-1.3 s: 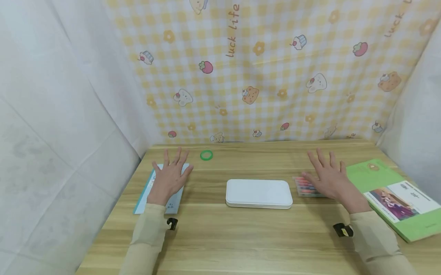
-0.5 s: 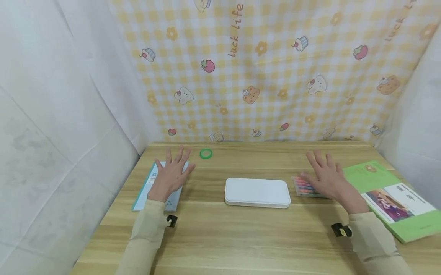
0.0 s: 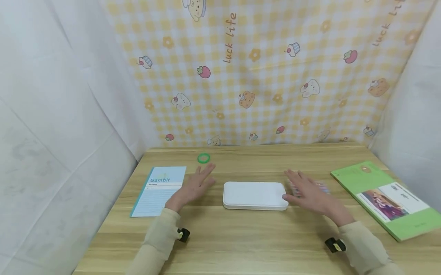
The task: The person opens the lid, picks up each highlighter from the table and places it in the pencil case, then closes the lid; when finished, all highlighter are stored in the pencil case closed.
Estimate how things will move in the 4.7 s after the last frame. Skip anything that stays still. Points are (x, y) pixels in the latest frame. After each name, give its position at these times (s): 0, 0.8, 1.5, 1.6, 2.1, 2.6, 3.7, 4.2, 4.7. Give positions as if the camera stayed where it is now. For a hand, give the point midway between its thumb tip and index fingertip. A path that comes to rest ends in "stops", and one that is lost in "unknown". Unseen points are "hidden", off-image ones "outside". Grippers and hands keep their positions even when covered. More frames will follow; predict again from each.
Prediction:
white pencil case: (255, 195) (254, 195) (255, 195) (255, 195) (255, 196) (255, 197) (256, 189) stops
left hand: (212, 172) (227, 193) (228, 196) (228, 196) (228, 197) (227, 196) (227, 195) stops
right hand: (283, 185) (275, 196) (276, 198) (276, 198) (276, 200) (277, 199) (282, 166) stops

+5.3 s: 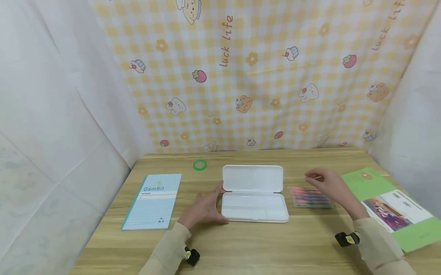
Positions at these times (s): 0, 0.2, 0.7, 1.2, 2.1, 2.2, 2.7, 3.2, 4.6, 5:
green highlighter: (314, 205) (314, 205) (314, 205) (314, 204) (309, 201) (306, 198) (273, 191) (258, 194) (260, 198) (260, 197)
right hand: (305, 178) (312, 183) (324, 203) (329, 207) (324, 203) (321, 201) (287, 194) (273, 197) (277, 199) (301, 195)

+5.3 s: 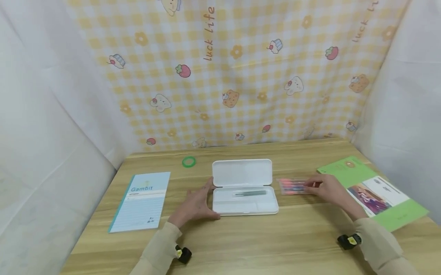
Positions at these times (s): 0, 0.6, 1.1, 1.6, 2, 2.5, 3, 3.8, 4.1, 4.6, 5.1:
orange highlighter: (298, 192) (301, 191) (300, 190) (296, 186) (271, 179) (251, 192) stops
right hand: (303, 189) (314, 192) (313, 194) (313, 189) (286, 184) (267, 193) (265, 196) (273, 187) (289, 179) (308, 183) (311, 188)

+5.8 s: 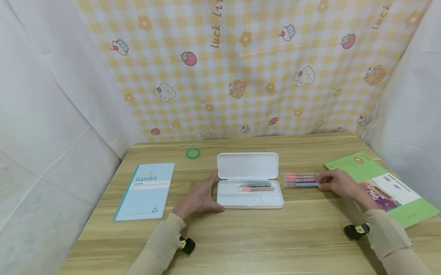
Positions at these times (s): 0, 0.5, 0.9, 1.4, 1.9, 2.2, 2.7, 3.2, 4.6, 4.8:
blue highlighter: (302, 185) (294, 179) (273, 179) (259, 186) (255, 191) (255, 191) (249, 191) stops
right hand: (316, 185) (306, 181) (288, 182) (277, 188) (272, 192) (272, 191) (290, 179) (308, 176) (313, 182) (313, 181)

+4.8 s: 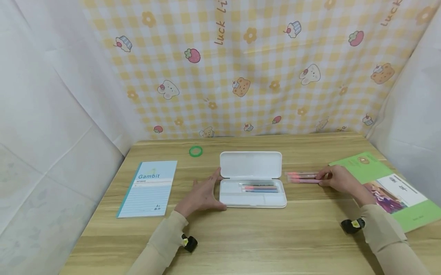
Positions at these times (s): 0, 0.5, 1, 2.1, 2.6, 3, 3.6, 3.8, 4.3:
pink highlighter: (304, 181) (301, 177) (285, 178) (253, 188) (245, 194) (243, 197) stops
right hand: (317, 181) (314, 178) (297, 180) (264, 190) (258, 196) (255, 199) (254, 200) (255, 199) (283, 178)

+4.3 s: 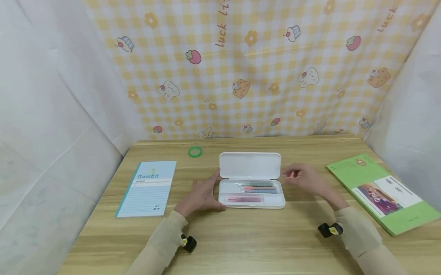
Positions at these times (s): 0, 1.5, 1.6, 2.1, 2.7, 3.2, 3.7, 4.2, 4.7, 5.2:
coral highlighter: hidden (302, 177) (302, 178) (303, 178) (302, 174) (287, 175) (267, 183) (257, 189) (245, 198) (243, 201)
right hand: (282, 179) (317, 178) (317, 179) (316, 179) (318, 174) (301, 175) (284, 182) (270, 189) (260, 197) (258, 203)

